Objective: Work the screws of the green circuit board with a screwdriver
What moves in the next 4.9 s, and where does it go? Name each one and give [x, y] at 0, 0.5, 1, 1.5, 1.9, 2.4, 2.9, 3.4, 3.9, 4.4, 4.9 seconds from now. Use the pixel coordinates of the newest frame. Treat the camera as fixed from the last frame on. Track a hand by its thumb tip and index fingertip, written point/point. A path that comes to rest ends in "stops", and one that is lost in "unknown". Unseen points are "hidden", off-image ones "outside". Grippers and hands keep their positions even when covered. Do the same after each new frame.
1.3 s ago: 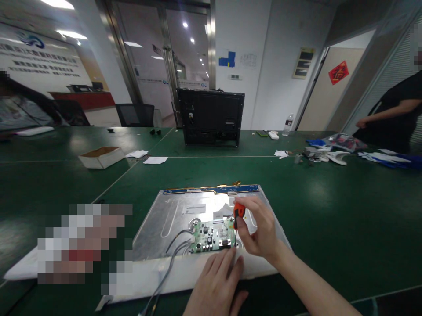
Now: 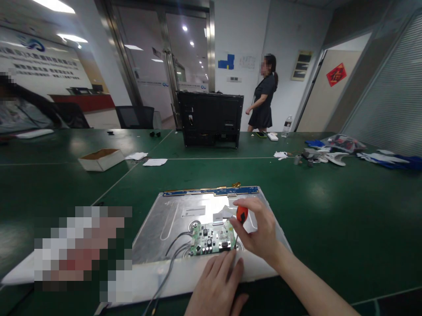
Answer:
left hand: [239, 289]/[245, 266] [240, 290]/[245, 266] [238, 285]/[245, 266] [227, 247]/[234, 241] [228, 245]/[237, 241] [228, 243]/[236, 238] [229, 243]/[236, 241] [230, 246]/[236, 248] [230, 246]/[237, 249] [229, 245]/[237, 245] [230, 245]/[237, 245]
right hand: [236, 220]/[237, 205] [241, 219]/[236, 204] [232, 219]/[233, 206] [238, 219]/[231, 203] [239, 222]/[232, 204] [239, 222]/[233, 206] [240, 225]/[232, 208] [248, 216]/[246, 202] [248, 215]/[245, 203] [243, 224]/[238, 210] [235, 224]/[236, 212]

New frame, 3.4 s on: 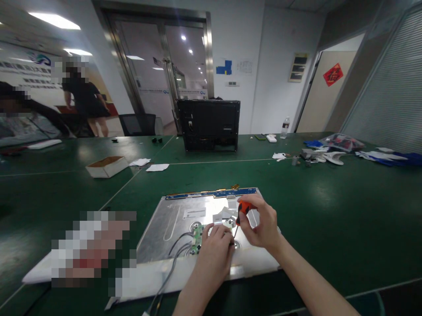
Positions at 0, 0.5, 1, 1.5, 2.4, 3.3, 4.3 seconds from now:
orange and black screwdriver: [242, 212] [242, 211] [239, 215] [238, 217] [245, 212] [256, 237] [270, 218]
silver LCD panel: [207, 232] [207, 232] [207, 232] [207, 232] [207, 232] [209, 235] [244, 231]
green circuit board with cables: [198, 236] [198, 236] [198, 236] [198, 236] [198, 236] [198, 236] [249, 248]
left hand: [230, 245]/[235, 247] [229, 244]/[236, 247] [229, 244]/[237, 243] [230, 244]/[236, 244] [230, 246]/[237, 244] [160, 258]/[157, 243] [206, 265]/[201, 239]
right hand: [244, 215]/[241, 201] [244, 214]/[240, 202] [240, 222]/[234, 209] [233, 222]/[232, 211] [239, 212]/[242, 202] [256, 235]/[251, 232] [265, 215]/[269, 222]

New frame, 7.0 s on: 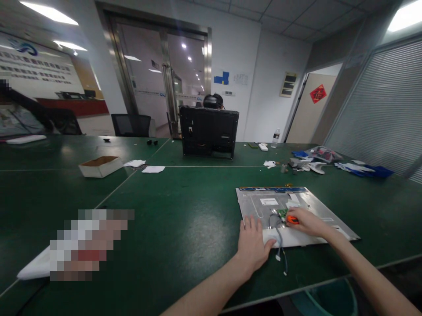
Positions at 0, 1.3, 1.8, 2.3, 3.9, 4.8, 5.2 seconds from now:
orange and black screwdriver: [293, 219] [298, 219] [302, 216] [307, 214] [219, 288] [274, 263] [264, 260]
silver LCD panel: [289, 214] [321, 207] [326, 206] [331, 206] [221, 240] [212, 245] [212, 243]
green circuit board with cables: [285, 216] [327, 209] [333, 209] [338, 208] [227, 244] [217, 248] [217, 246]
left hand: [275, 239]/[259, 220] [242, 278]/[247, 263] [223, 302]/[226, 273] [230, 300]/[232, 272] [179, 235]/[182, 224] [173, 261]/[178, 264] [176, 260]/[179, 270]
right hand: [287, 223]/[289, 226] [295, 217]/[300, 226] unknown

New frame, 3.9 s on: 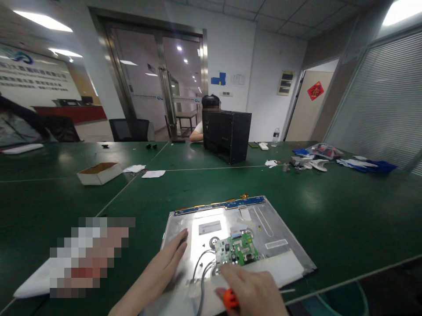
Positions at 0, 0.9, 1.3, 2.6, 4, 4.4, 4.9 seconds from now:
orange and black screwdriver: [231, 300] [285, 268] [275, 265] [252, 226] [253, 252] [255, 254] [253, 233]
silver LCD panel: [229, 246] [221, 250] stops
green circuit board with cables: [236, 250] [226, 255] [225, 253] [226, 254] [225, 255] [224, 245] [222, 235]
left hand: [185, 243]/[187, 230] [180, 273]/[186, 274] [183, 270]/[187, 281] [191, 239]/[194, 244] [197, 242]/[203, 243] [201, 243]/[208, 245] [202, 241]/[205, 244]
right hand: [223, 296]/[219, 279] [278, 264]/[271, 250] [275, 263]/[261, 247] [255, 226]/[250, 228] [253, 248]/[237, 238] [249, 248]/[241, 243] [244, 231]/[238, 233]

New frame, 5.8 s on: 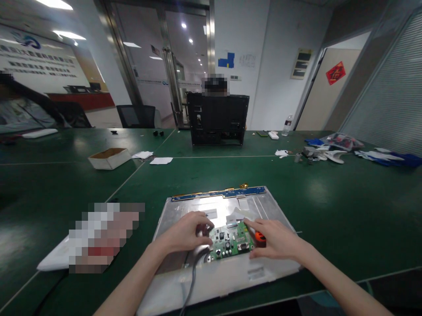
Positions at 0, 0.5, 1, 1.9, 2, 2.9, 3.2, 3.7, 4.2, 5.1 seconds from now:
orange and black screwdriver: [260, 238] [261, 236] [277, 204] [245, 211] [244, 209] [241, 203] [242, 203] [245, 203] stops
green circuit board with cables: [231, 241] [230, 240] [230, 240] [227, 231] stops
left hand: [214, 242]/[213, 232] [212, 250]/[212, 234] [212, 256]/[212, 234] [199, 220]/[201, 216] [199, 219]/[200, 212] [204, 211]/[205, 210] [203, 211]/[202, 212] [210, 222]/[210, 223] [212, 222]/[212, 222] [216, 223]/[213, 224]
right hand: [250, 259]/[242, 221] [250, 250]/[241, 222] [260, 205]/[249, 201] [243, 191]/[233, 209] [243, 191]/[233, 209] [241, 186]/[233, 203] [242, 186]/[235, 202] [244, 187]/[236, 201] [248, 185]/[240, 198] [246, 185]/[238, 198]

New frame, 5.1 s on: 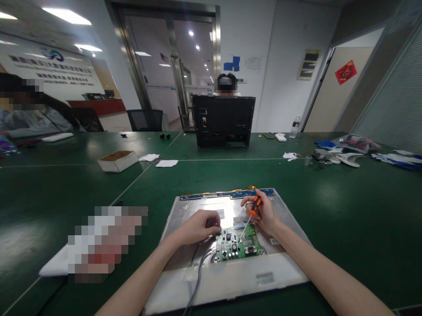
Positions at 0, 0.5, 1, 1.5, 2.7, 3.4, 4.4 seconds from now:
orange and black screwdriver: [255, 209] [254, 209] [259, 204] [239, 179] [225, 205] stops
right hand: [254, 190]/[245, 204] [254, 190]/[245, 205] [263, 184]/[254, 198] [233, 181]/[234, 179] [224, 215]/[229, 191] [221, 214]/[227, 189] [222, 216]/[224, 190]

